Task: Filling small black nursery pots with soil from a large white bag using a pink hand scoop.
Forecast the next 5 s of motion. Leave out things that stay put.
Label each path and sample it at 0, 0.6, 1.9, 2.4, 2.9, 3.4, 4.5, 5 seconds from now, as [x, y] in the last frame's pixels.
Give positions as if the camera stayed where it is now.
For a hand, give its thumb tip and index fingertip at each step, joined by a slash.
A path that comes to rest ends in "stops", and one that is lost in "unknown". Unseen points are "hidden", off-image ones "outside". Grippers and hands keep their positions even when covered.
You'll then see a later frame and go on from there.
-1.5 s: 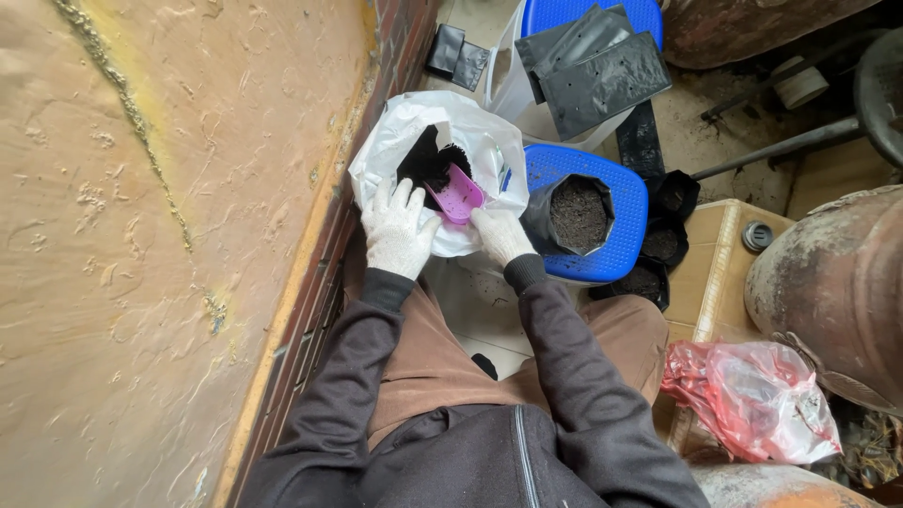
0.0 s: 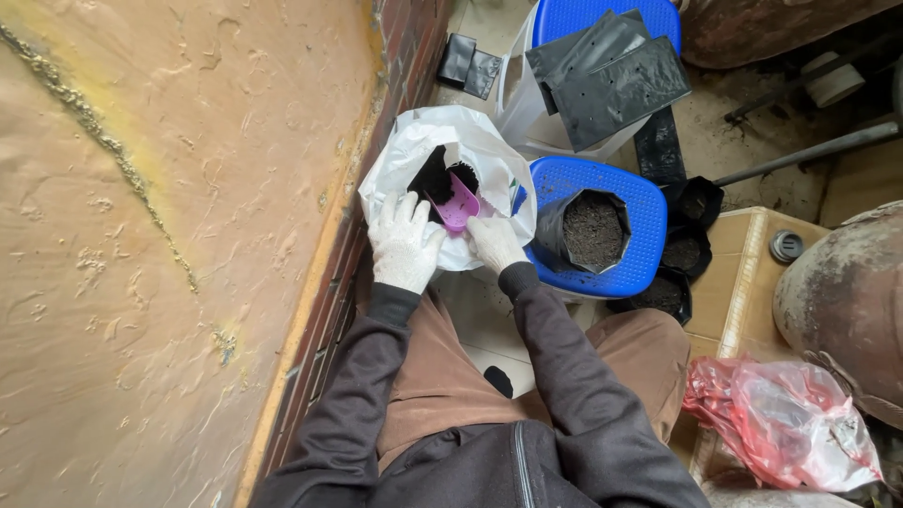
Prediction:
pink hand scoop: [457, 206] [468, 213] [486, 227] [535, 244] [619, 268] [640, 270] [631, 268] [629, 262]
left hand: [444, 228]/[427, 201] [448, 234]/[431, 205] [456, 232]/[437, 202] [492, 231]/[471, 199] [558, 239]/[543, 208] [577, 248]/[566, 213] [573, 250]/[561, 223] [575, 253]/[563, 223]
right hand: [469, 219]/[467, 233] [476, 227]/[476, 245] [497, 251]/[495, 269] [549, 273]/[543, 291] [627, 303]/[625, 320] [646, 302]/[652, 321] [639, 296]/[642, 316] [638, 291]/[640, 311]

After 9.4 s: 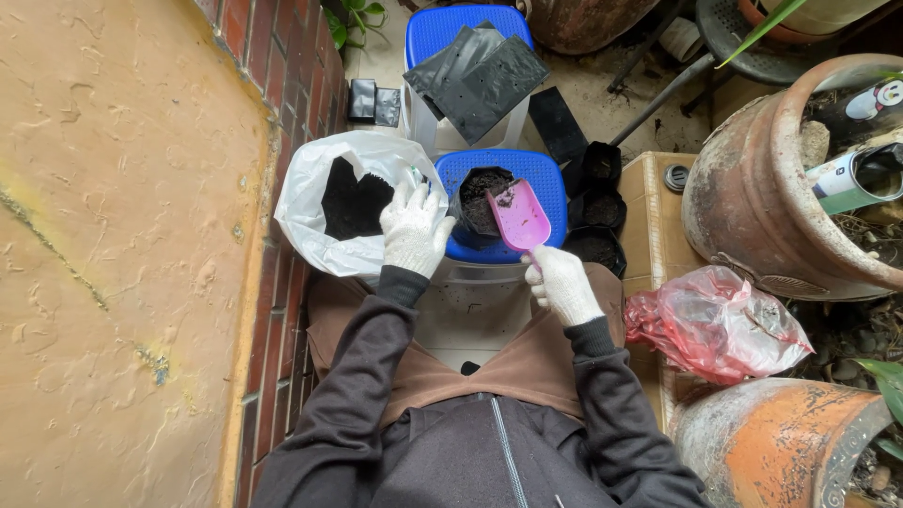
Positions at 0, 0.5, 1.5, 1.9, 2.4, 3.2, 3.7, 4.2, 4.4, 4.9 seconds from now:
pink hand scoop: [519, 217] [509, 226] [510, 212] [508, 216] [497, 209] [499, 207] [498, 202] stops
right hand: [530, 249]/[530, 260] [524, 256]/[529, 266] [526, 235]/[527, 254] [523, 238]/[521, 258] [509, 232]/[512, 249] [511, 228]/[514, 248] [509, 222]/[512, 240] stops

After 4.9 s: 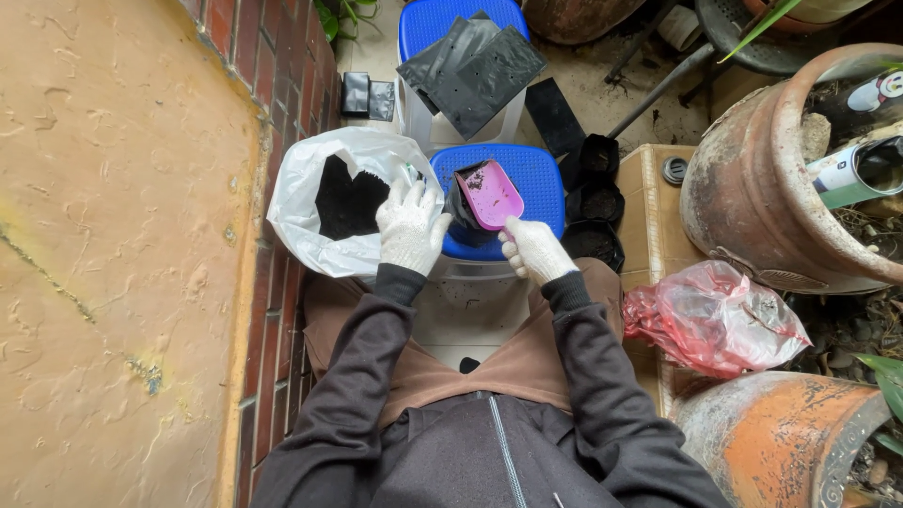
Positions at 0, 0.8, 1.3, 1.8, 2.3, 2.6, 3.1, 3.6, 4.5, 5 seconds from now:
pink hand scoop: [491, 196] [499, 199] [499, 209] [503, 215] [502, 220] [506, 216] [508, 213] [502, 215] [495, 211] [499, 202]
right hand: [504, 217]/[504, 236] [512, 220]/[517, 241] [513, 227]/[522, 253] [514, 231]/[530, 259] [512, 237]/[527, 265] [519, 237]/[525, 262] [520, 234]/[519, 259] [517, 235]/[512, 256] [492, 245]/[492, 251] [497, 236]/[498, 243]

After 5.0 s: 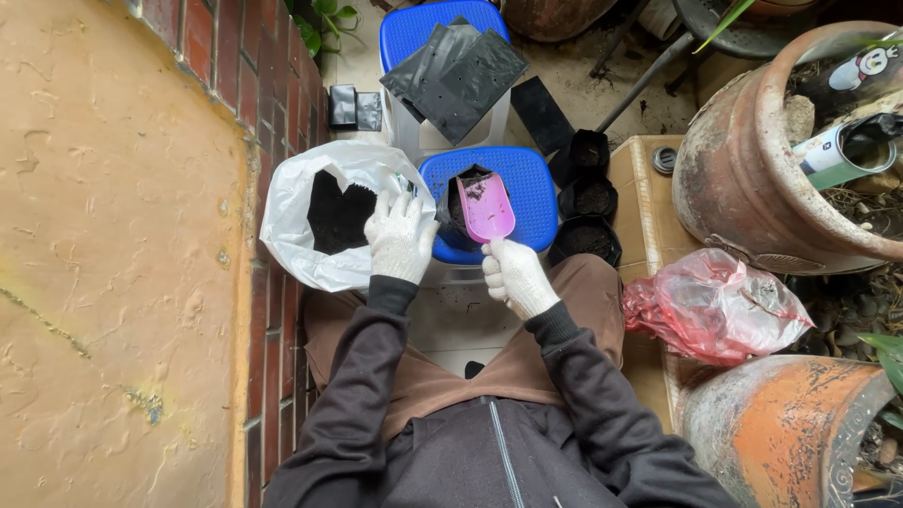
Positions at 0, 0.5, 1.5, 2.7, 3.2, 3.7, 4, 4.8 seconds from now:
pink hand scoop: [487, 207] [483, 207] [483, 203] [485, 223] [490, 227] [493, 224] [488, 220] [482, 209]
right hand: [488, 241]/[488, 249] [492, 234]/[491, 246] [497, 226]/[499, 243] [500, 237]/[514, 263] [504, 244]/[519, 270] [506, 235]/[524, 261] [502, 235]/[517, 261] [495, 223]/[509, 253]

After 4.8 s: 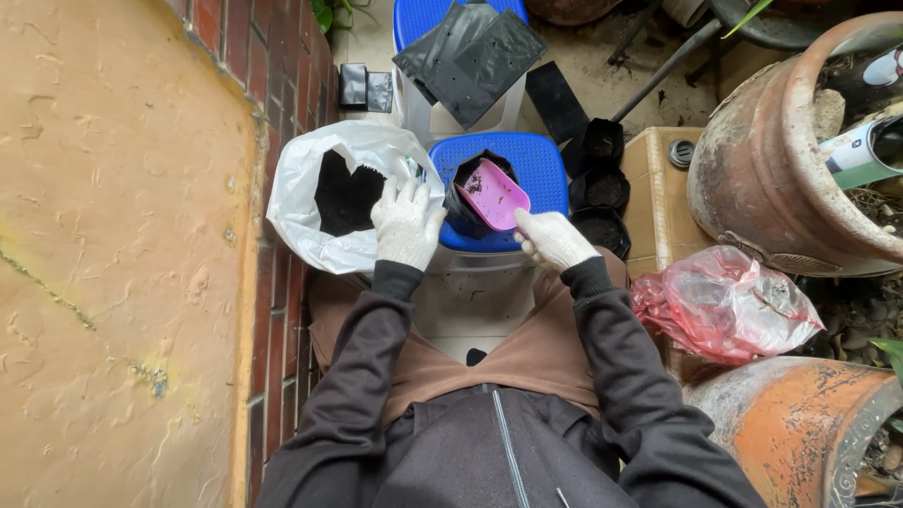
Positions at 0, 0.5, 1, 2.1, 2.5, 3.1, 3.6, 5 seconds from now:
pink hand scoop: [494, 195] [495, 197] [500, 199] [515, 203] [516, 206] [513, 201] [509, 201] [501, 205]
left hand: [446, 209]/[428, 190] [448, 207]/[430, 187] [448, 209]/[430, 187] [465, 190]/[451, 199] [456, 190]/[448, 190] [463, 201]/[457, 210] [460, 201]/[452, 204] [451, 191]/[453, 193]
right hand: [507, 210]/[519, 241] [511, 211]/[514, 241] [517, 219]/[517, 240] [528, 223]/[528, 246] [529, 226]/[536, 248] [528, 221]/[539, 242] [527, 218]/[538, 244] [527, 213]/[537, 243]

